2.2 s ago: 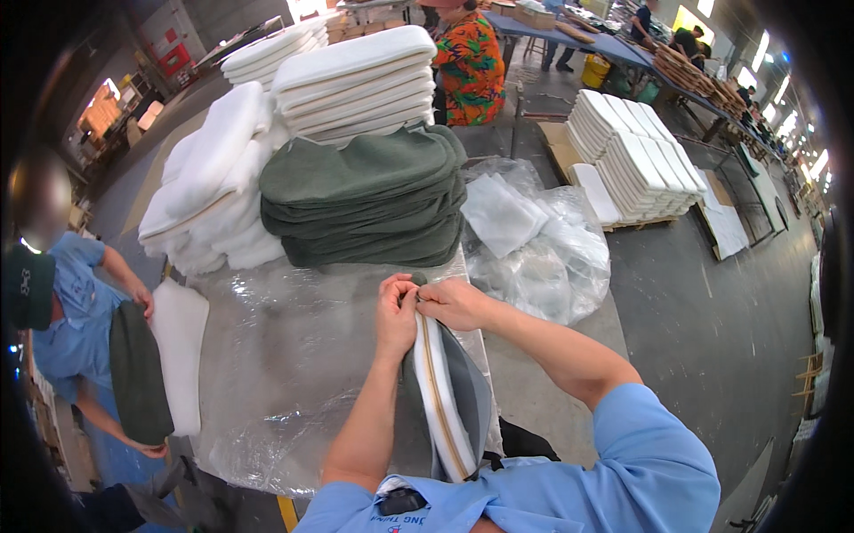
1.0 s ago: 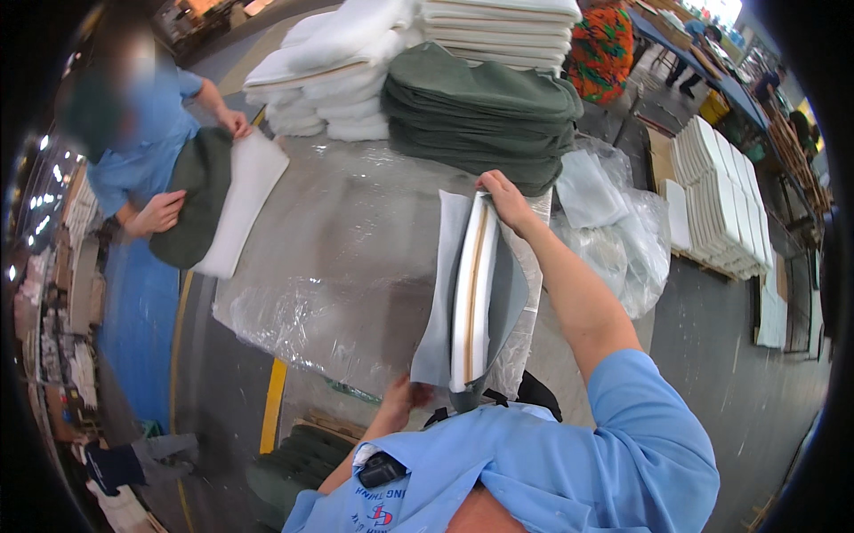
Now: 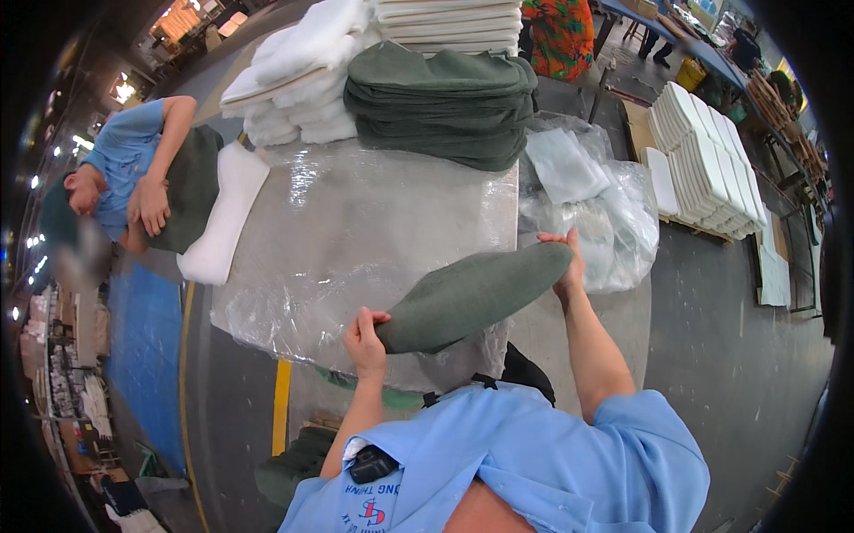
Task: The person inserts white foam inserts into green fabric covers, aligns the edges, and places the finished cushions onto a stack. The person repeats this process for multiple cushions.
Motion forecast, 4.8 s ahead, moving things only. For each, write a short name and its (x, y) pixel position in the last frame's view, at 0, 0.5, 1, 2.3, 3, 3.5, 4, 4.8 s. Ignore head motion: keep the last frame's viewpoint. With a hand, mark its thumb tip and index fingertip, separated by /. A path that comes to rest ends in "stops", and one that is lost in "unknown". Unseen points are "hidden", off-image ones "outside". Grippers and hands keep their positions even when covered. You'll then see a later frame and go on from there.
green fabric cushion with foam insert: (472, 298) (469, 293) (489, 332) (475, 314) (487, 324) (504, 342) (494, 333) (486, 327)
left hand: (362, 307)/(384, 315) (352, 307)/(377, 308) (441, 319)/(442, 315) (470, 288)/(460, 284) (484, 274)/(475, 278) (484, 279)/(477, 283) (499, 269)/(488, 273) (472, 293)/(461, 292)
right hand: (575, 224)/(542, 233) (569, 220)/(542, 227) (582, 232)/(552, 253) (516, 294)/(508, 292) (529, 296)/(512, 300) (534, 310)/(517, 317) (517, 287)/(505, 296) (512, 292)/(505, 300)

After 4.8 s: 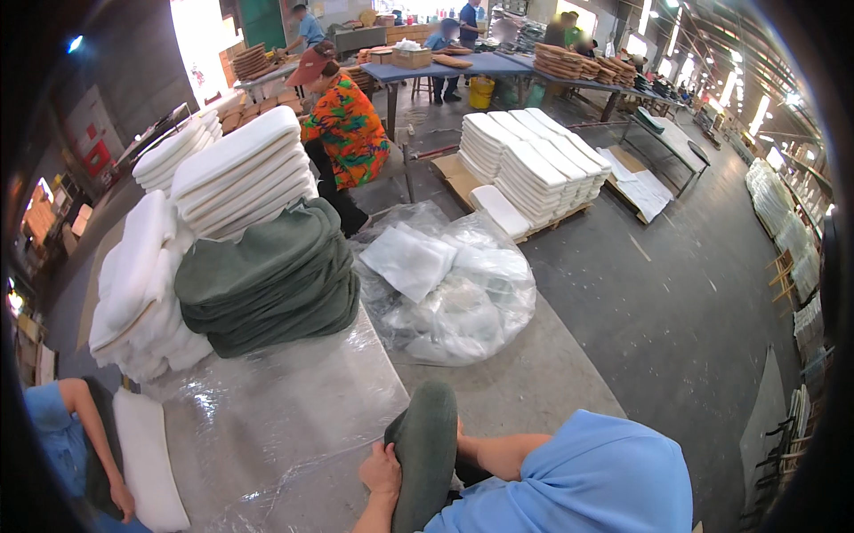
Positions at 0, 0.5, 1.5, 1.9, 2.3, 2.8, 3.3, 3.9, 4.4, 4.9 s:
green fabric cushion with foam insert: (426, 456) (421, 453) (382, 516) (323, 478) (410, 476) (429, 464) (435, 463) (434, 466) outside outside
left hand: (392, 443)/(383, 447) (391, 442)/(380, 438) (331, 524)/(344, 503) (265, 448)/(281, 428) (367, 424)/(381, 441) (405, 434)/(394, 437) (419, 410)/(408, 420) (420, 420)/(412, 412) outside/(389, 528) outside/(360, 532)
right hand: (428, 412)/(428, 419) (428, 405)/(438, 399) (396, 473)/(378, 449) (362, 495)/(359, 453) (418, 422)/(403, 409) (443, 431)/(434, 433) (447, 420)/(429, 421) (451, 404)/(442, 406) (435, 376)/(428, 386) (352, 437)/(350, 440)

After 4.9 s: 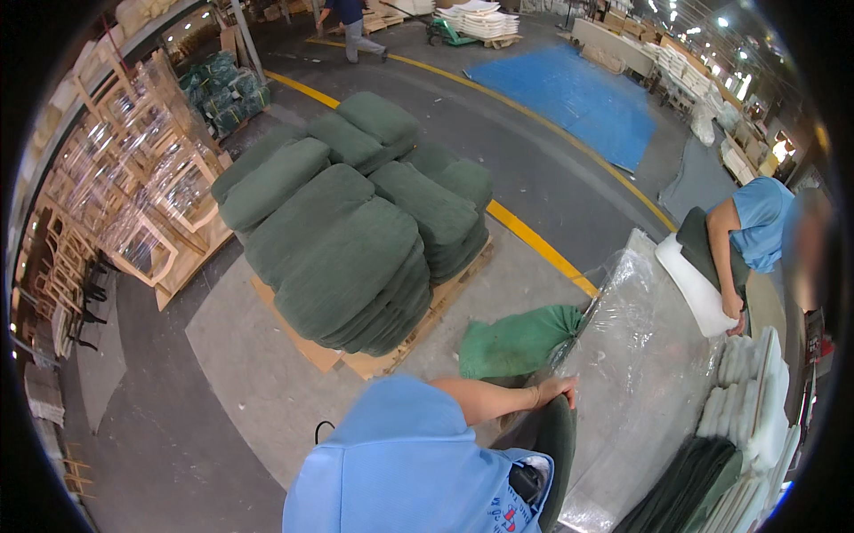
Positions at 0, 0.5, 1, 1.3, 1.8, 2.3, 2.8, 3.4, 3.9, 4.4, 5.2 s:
green fabric cushion with foam insert: (552, 453) (492, 472) (353, 415) (303, 368) (297, 195) (278, 112) (289, 145) (276, 148) stops
green fabric cushion: (274, 183) (274, 183) (274, 183) (274, 183) (274, 183) (274, 183) (274, 183) (247, 195) (243, 198) stops
left hand: (583, 376)/(574, 408) (462, 361)/(475, 383) (314, 339)/(316, 340) (270, 300)/(279, 301) (224, 295)/(234, 295) (200, 267)/(207, 267) (209, 231)/(217, 234) (234, 180)/(236, 188) (232, 188)/(235, 192) (230, 184)/(235, 189) (230, 326)/(230, 328)
right hand: (613, 498)/(604, 482) (599, 498)/(594, 477) (466, 454)/(468, 436) (393, 422)/(401, 414) (376, 242)/(377, 231) (317, 115)/(318, 119) (327, 141)/(347, 144) (269, 202)/(305, 202) (263, 217)/(298, 211) (262, 216)/(297, 213) (246, 338)/(261, 338)

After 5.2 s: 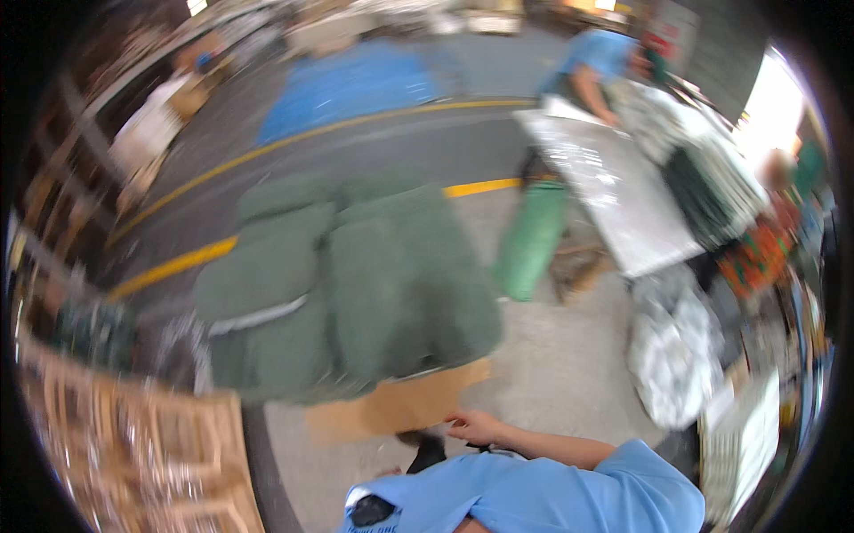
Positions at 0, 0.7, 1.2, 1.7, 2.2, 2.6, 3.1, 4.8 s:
white foam insert: hidden (738, 168) (738, 168) (738, 168) (739, 163) (743, 165) (683, 192) (650, 225)
left hand: (403, 459)/(402, 463) (541, 378)/(533, 382) (636, 273)/(630, 276) (652, 238)/(648, 241) (650, 226)/(646, 233) (659, 228)/(655, 232) (632, 172)/(634, 183) (609, 207)/(605, 219)
right hand: (445, 431)/(444, 419) (629, 394)/(624, 391) (695, 302)/(691, 303) (732, 232)/(729, 233) (762, 192)/(754, 197) (755, 187)/(754, 189) (726, 226)/(718, 223) (687, 212)/(682, 219)

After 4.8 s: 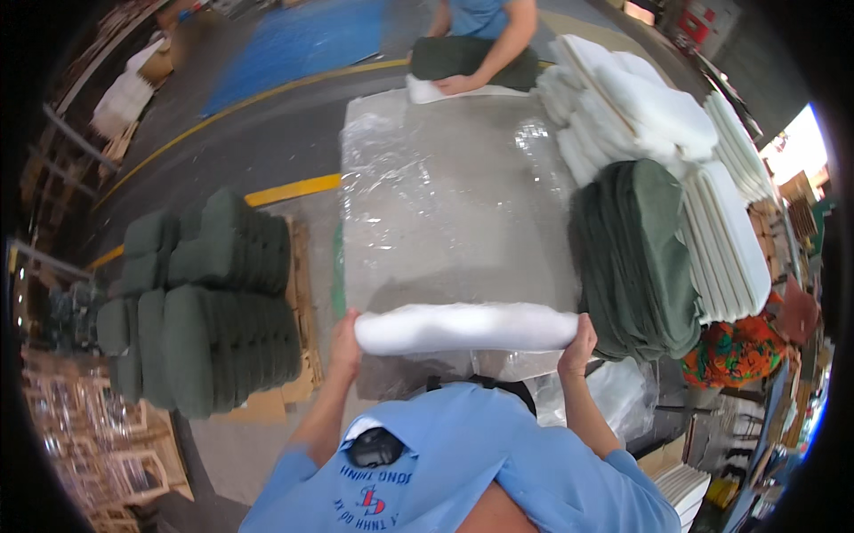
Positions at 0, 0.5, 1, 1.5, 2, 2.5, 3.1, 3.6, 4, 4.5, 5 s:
white foam insert: (467, 328) (477, 332) (469, 334) (474, 337) (472, 343) (460, 353) (458, 351) (450, 353) (449, 351) (463, 343) (468, 354)
left hand: (352, 301)/(364, 307) (501, 352)/(503, 319) (490, 351)/(484, 324) (500, 354)/(484, 326) (497, 354)/(495, 309) (446, 370)/(428, 340) (437, 371)/(442, 342) (450, 361)/(450, 343) (449, 358)/(447, 342) (435, 373)/(438, 324) (406, 381)/(412, 324)
right hand: (587, 316)/(573, 322) (574, 321)/(562, 327) (548, 313)/(540, 312) (524, 328)/(509, 328) (515, 330)/(498, 335) (498, 342)/(483, 337) (386, 317)/(402, 328) (396, 337)/(409, 336) (367, 341)/(386, 341) (449, 311)/(456, 314) (448, 349)/(462, 351)

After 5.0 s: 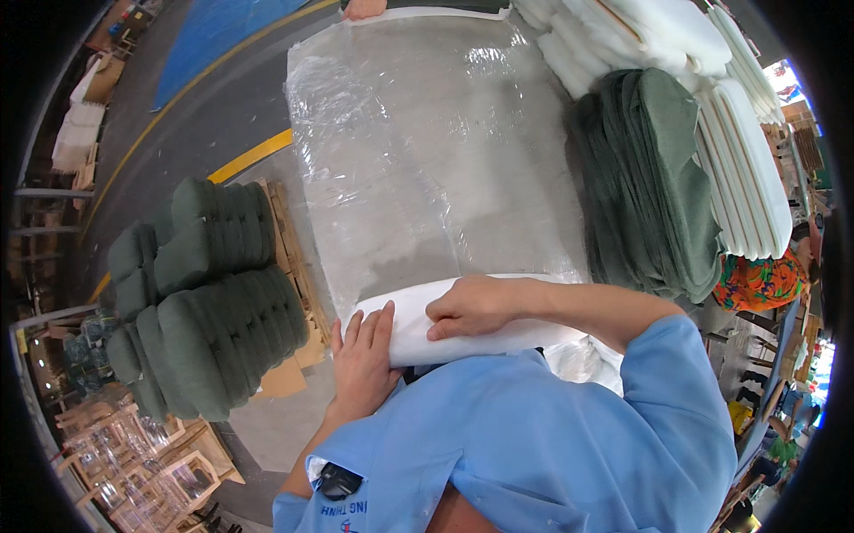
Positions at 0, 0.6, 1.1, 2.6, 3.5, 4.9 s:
white foam insert: (460, 324) (468, 324) (470, 322) (473, 324) (479, 321) (425, 315)
left hand: (398, 363)/(390, 304) (395, 363)/(391, 310) (404, 368)/(379, 309) (401, 365)/(362, 310) (395, 367)/(376, 311) (257, 292)/(261, 286)
right hand: (435, 327)/(453, 321) (470, 314)/(484, 310) (479, 294)/(493, 293) (480, 277)/(480, 273) (560, 257)/(565, 259) (444, 325)/(423, 293)

